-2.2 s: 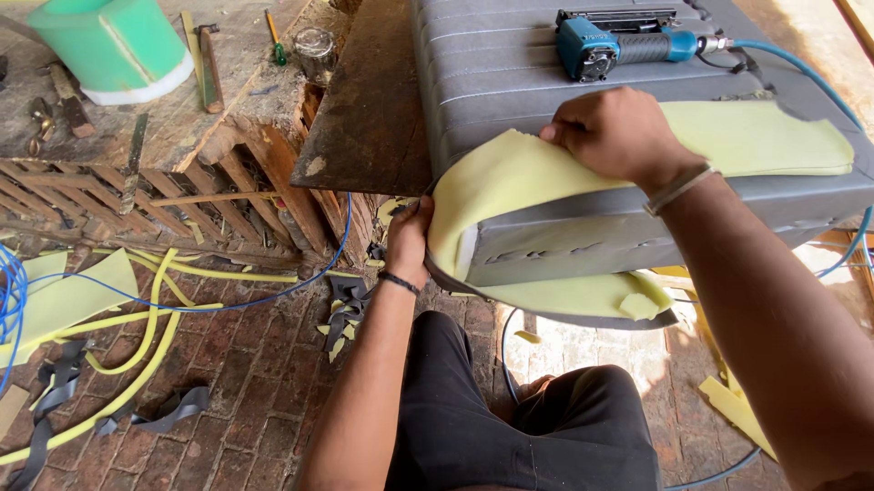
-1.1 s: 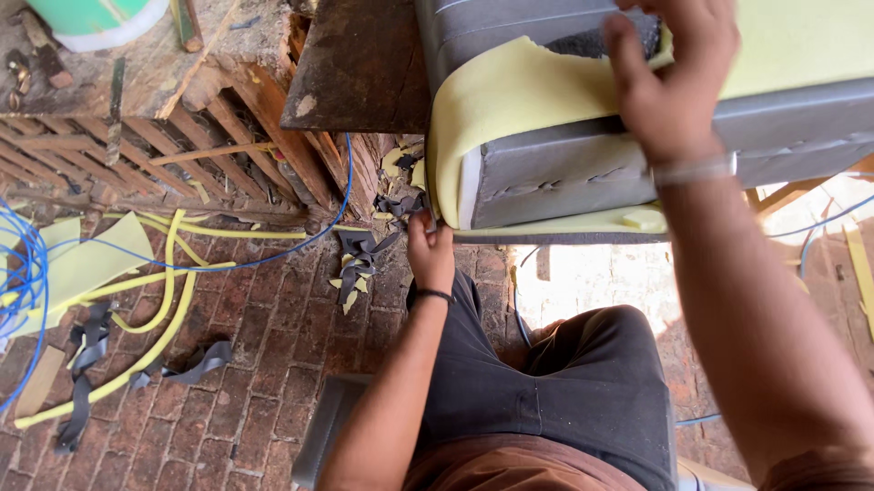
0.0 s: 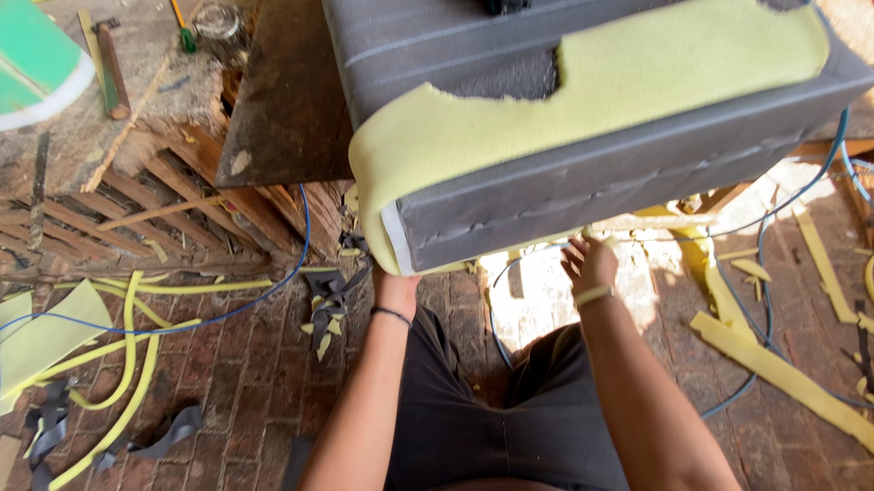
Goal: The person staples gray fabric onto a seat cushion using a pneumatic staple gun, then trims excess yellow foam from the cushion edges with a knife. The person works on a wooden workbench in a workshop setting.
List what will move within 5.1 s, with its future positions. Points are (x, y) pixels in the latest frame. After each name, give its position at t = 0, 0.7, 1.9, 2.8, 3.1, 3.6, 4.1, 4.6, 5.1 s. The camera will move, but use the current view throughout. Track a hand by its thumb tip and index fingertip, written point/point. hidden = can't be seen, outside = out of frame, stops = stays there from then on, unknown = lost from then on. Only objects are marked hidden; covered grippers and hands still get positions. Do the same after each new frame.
long metal blade knife: (40, 191) (40, 191) (300, 110) (547, 209) (528, 172) (532, 219) (522, 238) (515, 246) (501, 228)
long yellow foam strip: (580, 93) (546, 108) (546, 108) (584, 89) (584, 90) (585, 92) (585, 91) (586, 93) (587, 84)
left hand: (398, 242)/(396, 230) (345, 262)/(348, 255) (350, 265)/(356, 259) (495, 112)/(484, 118) (492, 108)/(481, 114) (488, 98)/(476, 101) (436, 64)/(432, 65) (495, 131)/(493, 126) (419, 107)/(421, 115)
right hand: (588, 231)/(578, 228) (391, 239)/(380, 214) (373, 242)/(378, 197) (553, 290)/(566, 223) (544, 253)/(552, 188) (546, 304)/(554, 243) (541, 319)/(546, 259) (533, 319)/(530, 256) (528, 311)/(528, 249)

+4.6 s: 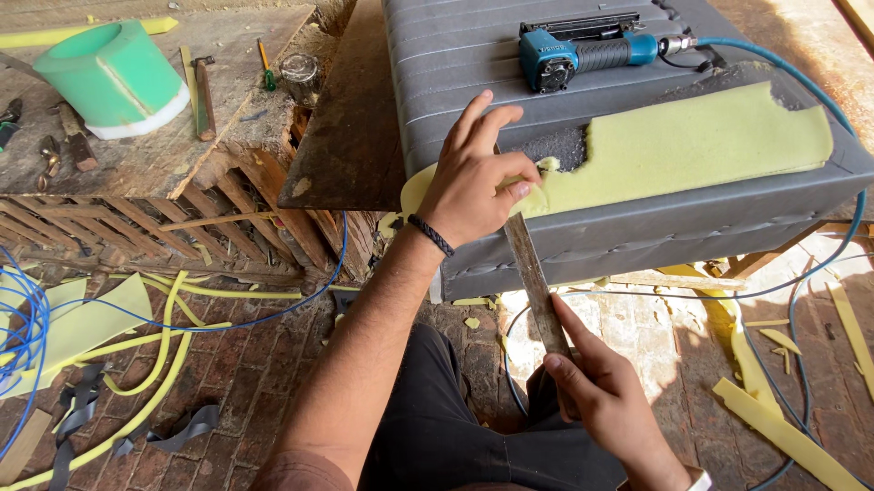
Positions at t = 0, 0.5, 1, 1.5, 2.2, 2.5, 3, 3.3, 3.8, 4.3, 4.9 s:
long metal blade knife: (538, 289) (524, 272) (493, 250) (469, 232) (451, 293) (424, 268) (366, 313) (382, 252) (360, 263) (366, 286) (406, 312)
long yellow foam strip: (612, 164) (612, 160) (611, 162) (609, 166) (603, 161) (600, 164) (594, 167) (594, 169) (596, 167) (610, 163) (625, 156)
tapered yellow foam offcut: hidden (469, 184) (446, 184) (432, 186) (398, 207) (391, 216) (378, 227) (377, 228) (383, 244) (386, 253) (390, 263)
left hand: (529, 187)/(528, 183) (468, 164)/(468, 169) (415, 177)/(427, 180) (385, 183)/(390, 182) (335, 224)/(339, 223) (324, 234)/(334, 232) (305, 247)/(308, 244) (302, 257)/(309, 253) (298, 275)/(307, 270) (296, 295)/(307, 290) (300, 306)/(310, 300)
right hand: (549, 358)/(551, 299) (544, 349)/(550, 293) (530, 329)/(534, 269) (511, 311)/(519, 250) (511, 384)/(515, 312) (489, 342)/(500, 272) (486, 391)/(487, 318) (475, 314)/(470, 256) (469, 320)/(460, 265) (489, 348)/(478, 296) (499, 364)/(493, 325)

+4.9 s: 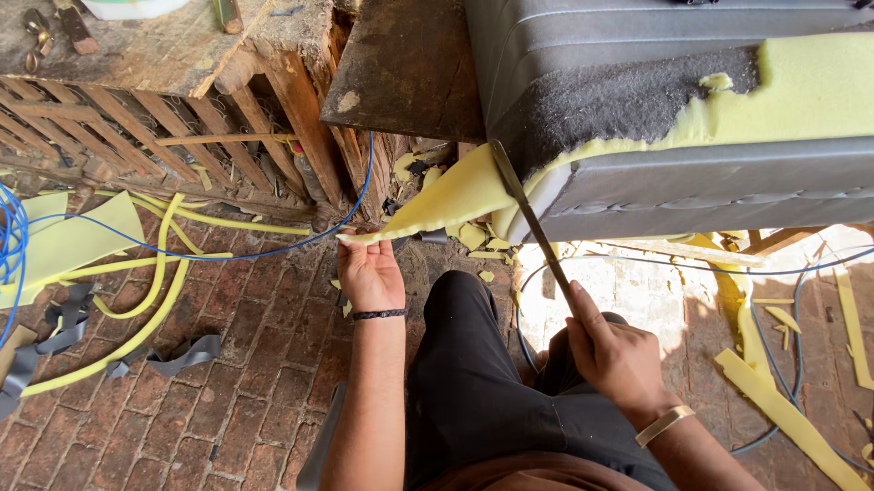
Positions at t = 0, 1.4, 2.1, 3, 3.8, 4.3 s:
gray upholstered seat cushion: (683, 71) (683, 71) (683, 71) (683, 71) (680, 32) (655, 37)
long metal blade knife: (542, 243) (508, 218) (513, 269) (572, 273) outside outside
long yellow foam strip: (778, 93) (772, 103) (776, 103) (714, 87) stops
tapered yellow foam offcut: (444, 199) (441, 214) (435, 188) (449, 260) hidden hidden
left hand: (343, 237)/(353, 231) (357, 265)/(356, 256) (341, 238)/(336, 226) (421, 269)/(437, 246) (673, 185)/(673, 122) (624, 167)/(620, 130)
right hand: (569, 315)/(571, 274) (509, 271)/(524, 277) (527, 315)/(536, 315) (543, 330)/(547, 318) (803, 248)/(787, 241) outside

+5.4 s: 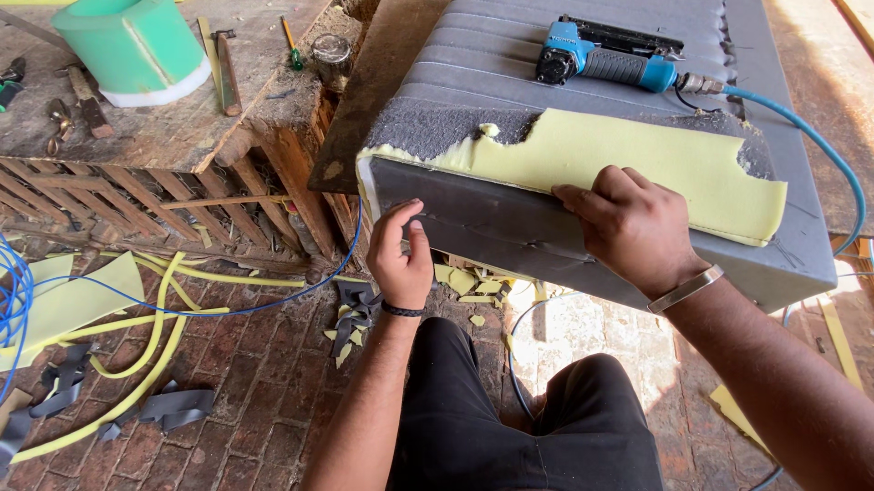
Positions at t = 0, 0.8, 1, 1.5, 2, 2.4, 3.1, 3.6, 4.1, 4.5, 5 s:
long metal blade knife: (526, 188) (618, 215) (673, 228) (838, 281) (818, 139) (761, 139) (774, 132) (783, 136) (796, 143) (765, 137) (772, 140)
long yellow foam strip: (615, 164) (615, 164) (615, 164) (615, 164) (615, 164) (594, 163) (578, 168) (569, 169) (580, 167) (554, 170) (562, 167)
left hand: (413, 221)/(415, 203) (415, 195)/(418, 183) (432, 191)/(436, 179) (593, 192)/(590, 164) (697, 215)/(688, 201) (688, 195)/(671, 197) (693, 181)/(670, 186) (676, 185)/(686, 191) (620, 138)/(628, 109) (670, 191)/(655, 197) (692, 223)/(682, 196)
right hand: (583, 207)/(559, 192) (729, 251)/(682, 222) (795, 262)/(752, 237) outside (754, 223)/(761, 202) (702, 217)/(734, 213) (702, 213)/(730, 202) (699, 215)/(735, 200) (715, 217)/(748, 203) (694, 217)/(728, 203) (696, 215)/(732, 204)

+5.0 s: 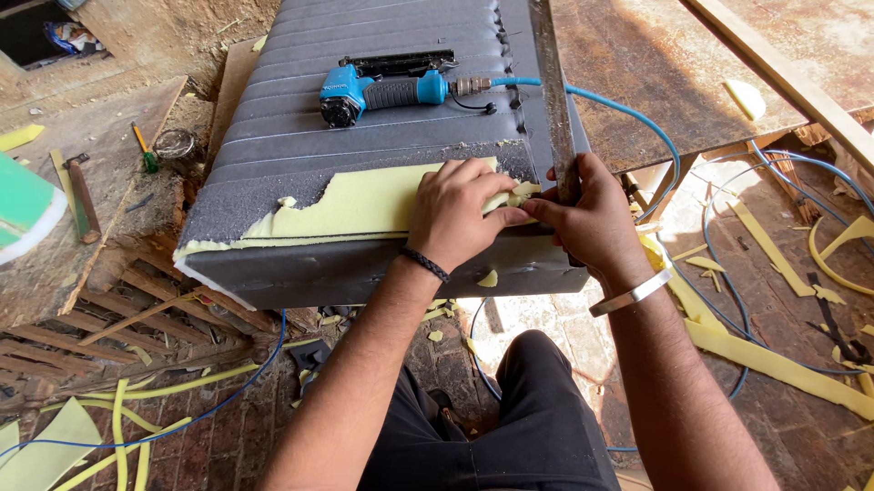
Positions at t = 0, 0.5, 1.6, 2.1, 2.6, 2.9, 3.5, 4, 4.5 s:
long metal blade knife: (559, 120) (552, 131) (532, 131) (539, 121) (541, 115) (553, 117) (536, 200) (481, 235) (483, 281)
long yellow foam strip: (396, 200) (397, 201) (398, 201) (393, 199) (391, 199) (407, 186) (393, 201) stops
torn yellow foam scrap: hidden hidden hidden hidden (489, 169) (383, 182) (300, 351) hidden hidden
left hand: (524, 214)/(508, 192) (494, 138)/(485, 145) (489, 170)/(473, 169) (497, 178)/(487, 175) (478, 153)/(463, 154) (358, 144)/(355, 142) (286, 235)/(306, 232) (407, 193)/(403, 167) (404, 190)/(402, 164)
right hand: (527, 204)/(553, 184) (530, 212)/(556, 190) (511, 190)/(535, 169) (517, 183)/(542, 161) (526, 189)/(546, 166) (533, 189)/(552, 160) (550, 250)/(537, 249) (490, 270)/(486, 270) (484, 303)/(468, 304)

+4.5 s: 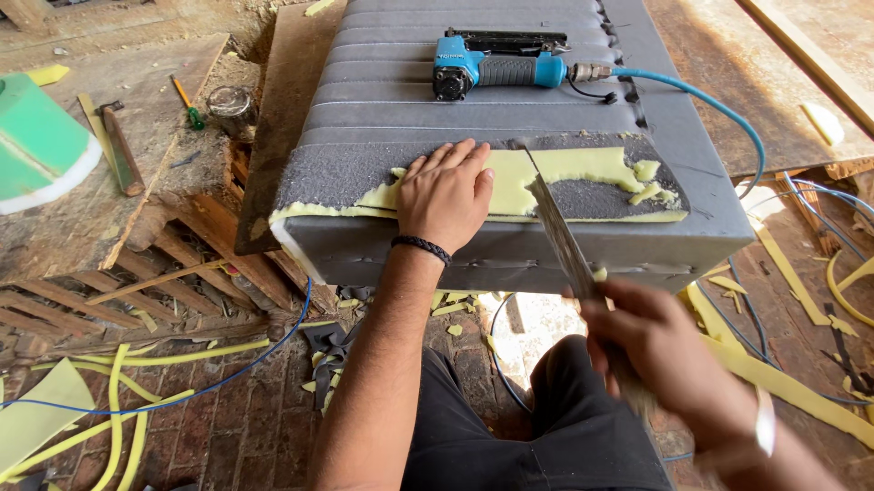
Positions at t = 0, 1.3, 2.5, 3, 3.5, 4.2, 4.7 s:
long metal blade knife: (576, 270) (531, 289) (501, 239) (508, 252) (508, 276) (495, 264) (484, 286)
curled yellow foam offcut: hidden hidden (474, 167) (465, 166) (456, 161) (440, 151) (427, 143)
left hand: (487, 170)/(482, 145) (478, 162)/(471, 138) (482, 151)/(471, 149) (465, 149)/(460, 150) (451, 140)/(449, 139) (426, 127)/(428, 125) (403, 116)/(405, 113)
right hand: (580, 292)/(554, 293) (531, 312)/(507, 306) (499, 267)/(477, 260) (506, 283)/(480, 279) (508, 293)/(481, 287) (492, 285)/(468, 280) (475, 309)/(451, 301)

